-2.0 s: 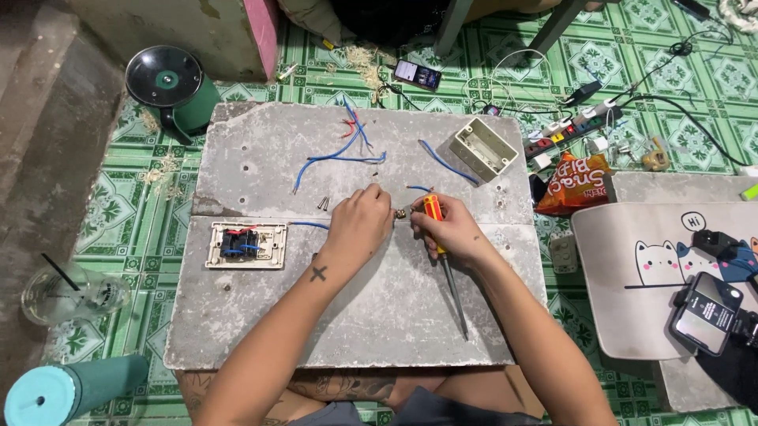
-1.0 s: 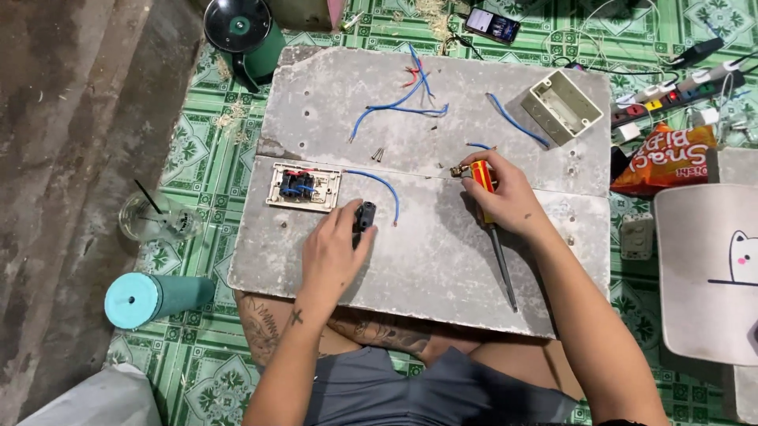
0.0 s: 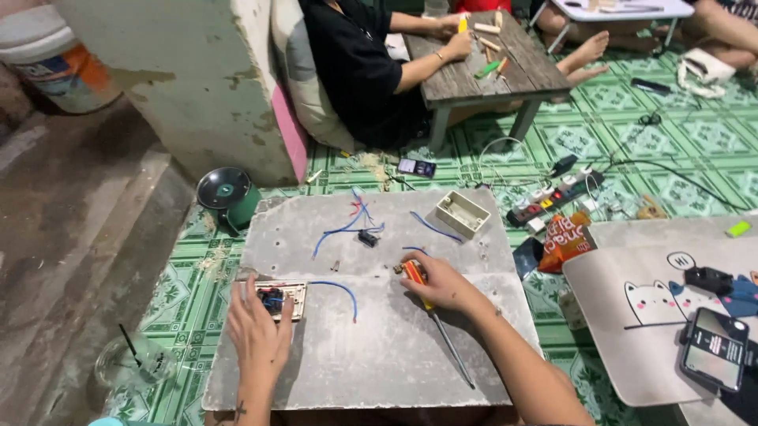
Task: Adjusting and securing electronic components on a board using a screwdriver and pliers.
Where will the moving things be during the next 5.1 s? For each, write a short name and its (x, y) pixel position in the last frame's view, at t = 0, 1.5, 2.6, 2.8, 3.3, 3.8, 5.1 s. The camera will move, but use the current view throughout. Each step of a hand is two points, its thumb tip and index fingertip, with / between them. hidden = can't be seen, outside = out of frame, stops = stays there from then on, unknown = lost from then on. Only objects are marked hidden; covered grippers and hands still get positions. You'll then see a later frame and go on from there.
red and yellow screwdriver: (431, 311) (437, 371) (392, 365) (391, 365) (391, 364) (393, 362) (388, 350)
white socket plate with wiring: (275, 301) (314, 337) (321, 338) stops
black socket module: (276, 299) (311, 336) (318, 337) (317, 337) (319, 338) stops
left hand: (289, 302)/(250, 279) (287, 321)/(296, 305) (308, 341)/(311, 316) (308, 340)/(312, 317) (310, 343)/(312, 320) (309, 345)/(313, 322) (318, 345)/(299, 342)
right hand: (400, 283)/(401, 269) (461, 387)/(449, 363) (416, 381)/(406, 356) (414, 380)/(404, 357) (415, 378)/(404, 357) (417, 382)/(402, 354) (404, 360)/(392, 340)

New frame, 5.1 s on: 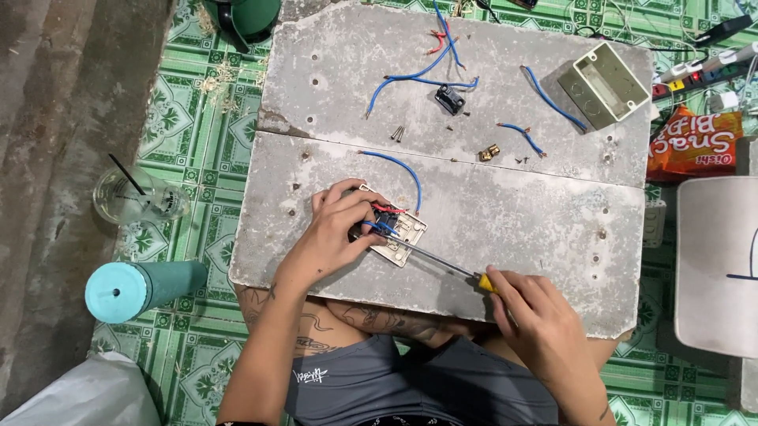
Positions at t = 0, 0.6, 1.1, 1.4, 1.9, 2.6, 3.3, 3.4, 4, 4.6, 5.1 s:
red and yellow screwdriver: (477, 278) (496, 279) (480, 276) (482, 275) (482, 277) (483, 281) (489, 275) (489, 275) (498, 278) (498, 284) (489, 290)
black socket module: (385, 224) (385, 225) (379, 235) (380, 234) (383, 236) (383, 238) stops
left hand: (385, 243)/(364, 234) (386, 245)/(384, 209) (378, 257)/(380, 219) (378, 255)/(380, 218) (381, 259)/(382, 221) (382, 258)/(383, 224) (377, 258)/(381, 225) (379, 260)/(382, 227) (381, 261)/(380, 226) (381, 259)/(383, 224) (384, 261)/(388, 223)
right hand: (494, 294)/(489, 270) (504, 295)/(503, 275) (492, 289)/(489, 275) (489, 290)/(490, 282) (490, 290)/(492, 270) (484, 292)/(491, 273) (506, 288)/(497, 267) (517, 286)/(498, 273) (517, 287)/(509, 278) (512, 301)/(509, 282) (496, 315)/(503, 283)

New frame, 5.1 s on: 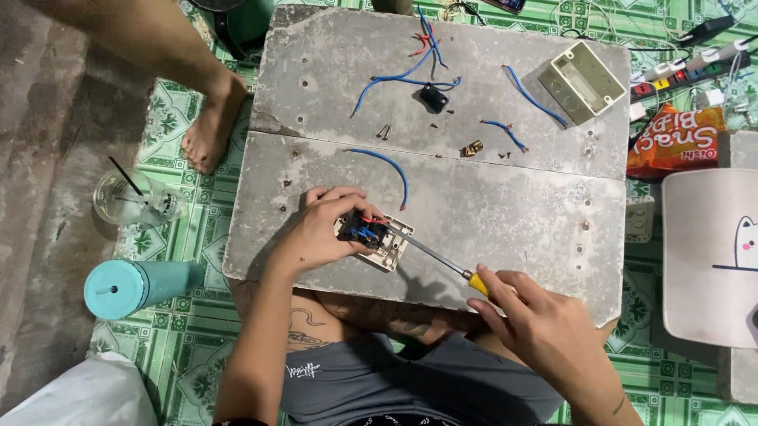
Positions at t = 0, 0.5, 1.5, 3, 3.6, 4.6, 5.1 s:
red and yellow screwdriver: (468, 276) (468, 273) (515, 223) (503, 227) stops
white socket plate with wiring: (373, 235) (373, 237) (376, 233) (344, 210) (327, 205) stops
black socket module: (374, 234) (374, 236) (380, 232) (486, 139) (478, 163) (484, 166) (480, 156)
left hand: (371, 254)/(375, 217) (371, 255)/(372, 220) (383, 261)/(357, 225) (357, 225)/(351, 174) (449, 158)/(455, 152) (465, 177)/(478, 157) (468, 162)/(473, 152)
right hand: (478, 302)/(483, 270) (476, 290)/(479, 267) (520, 236)/(523, 222) (506, 133)/(484, 132) (477, 177)/(476, 139) (484, 186)/(486, 149) (478, 173)/(476, 140)

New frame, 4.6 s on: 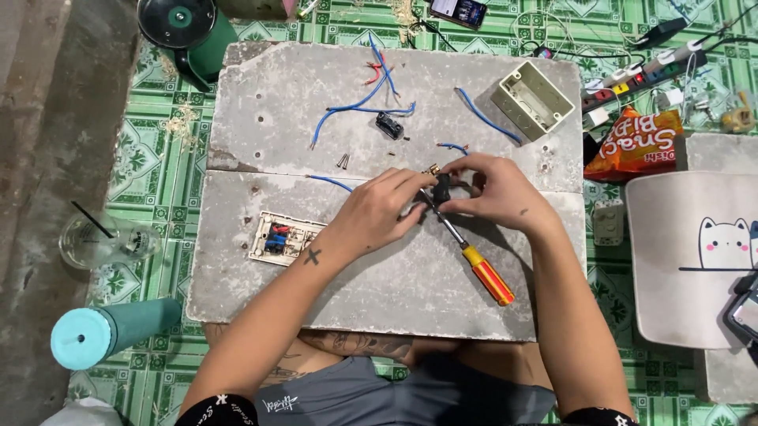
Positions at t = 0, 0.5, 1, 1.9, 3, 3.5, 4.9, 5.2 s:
black socket module: (439, 189) (433, 182) (422, 178) (413, 176) (415, 183) (418, 180) (425, 171) (428, 172)
left hand: (421, 203)/(431, 182) (420, 189)/(423, 180) (417, 190)/(422, 169) (411, 180)/(408, 173) (410, 169)/(407, 183) (411, 170)/(403, 174) (415, 184)/(412, 163) (416, 183)/(412, 163)
right hand: (442, 209)/(443, 171) (434, 197)/(430, 164) (433, 190)/(436, 167) (425, 182)/(425, 170) (421, 191)/(416, 174) (422, 186)/(414, 174) (431, 180)/(435, 156) (433, 179)/(438, 162)

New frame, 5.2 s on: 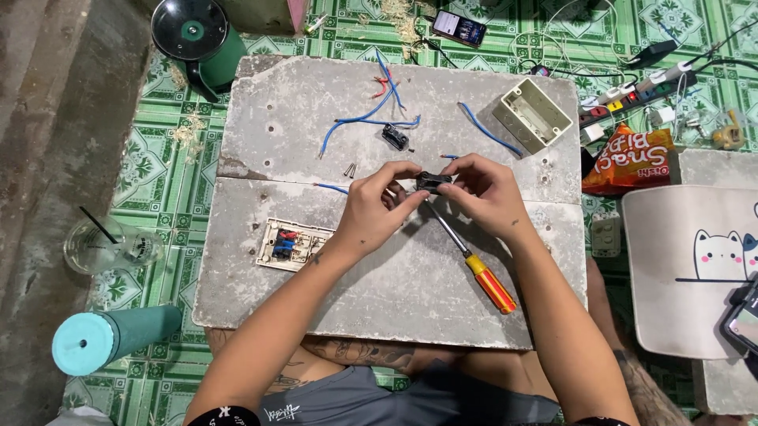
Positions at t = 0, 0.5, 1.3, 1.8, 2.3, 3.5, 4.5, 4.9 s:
red and yellow screwdriver: (468, 254) (468, 254) (467, 255) (473, 260) (498, 252) (539, 148) (519, 139) (520, 150)
black socket module: (434, 181) (430, 181) (416, 187) (323, 294) (329, 224) (418, 162) (402, 155) (403, 160)
left hand: (422, 191)/(418, 172) (417, 186)/(422, 169) (418, 194)/(423, 168) (333, 298)/(331, 276) (341, 228)/(343, 209) (410, 173)/(426, 154) (401, 164)/(412, 142) (406, 168)/(413, 146)
right hand: (438, 189)/(443, 172) (436, 186)/(436, 171) (469, 284)/(472, 248) (483, 283)/(483, 258) (506, 273)/(516, 250) (600, 143)/(605, 128) (582, 139)/(629, 91) (585, 139)/(620, 96)

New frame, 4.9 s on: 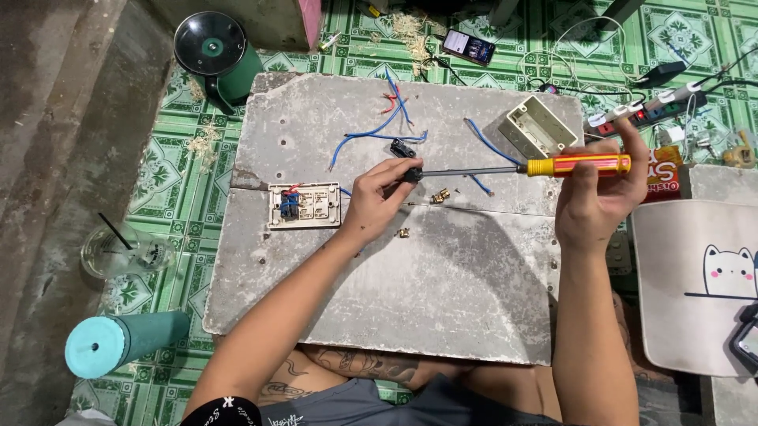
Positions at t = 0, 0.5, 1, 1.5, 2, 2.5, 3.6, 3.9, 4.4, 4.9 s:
red and yellow screwdriver: (523, 168) (524, 160) (522, 159) (520, 162) (562, 144) (546, 150) (550, 151) (547, 154) (535, 163) (530, 167)
black socket module: (410, 175) (410, 175) (408, 174) (406, 172) (414, 179) (415, 189) (371, 160) stops
small brass terminal: hidden hidden hidden hidden hidden hidden hidden (422, 176) (408, 170) (416, 178)
left hand: (412, 183)/(420, 162) (413, 182)/(421, 161) (412, 180)/(419, 160) (410, 179)/(417, 159) (424, 191)/(420, 171) (423, 194)/(417, 180) (427, 193)/(429, 179) (423, 184)/(429, 169) (410, 176)/(419, 161) (415, 185)/(422, 169)
right hand: (587, 160)/(622, 119) (585, 153)/(632, 107) (577, 158)/(619, 112) (582, 152)/(602, 119) (623, 135)/(639, 123) (608, 134)/(624, 122) (612, 135)/(632, 120) (611, 138)/(628, 121) (598, 146)/(615, 129) (594, 152)/(614, 132)

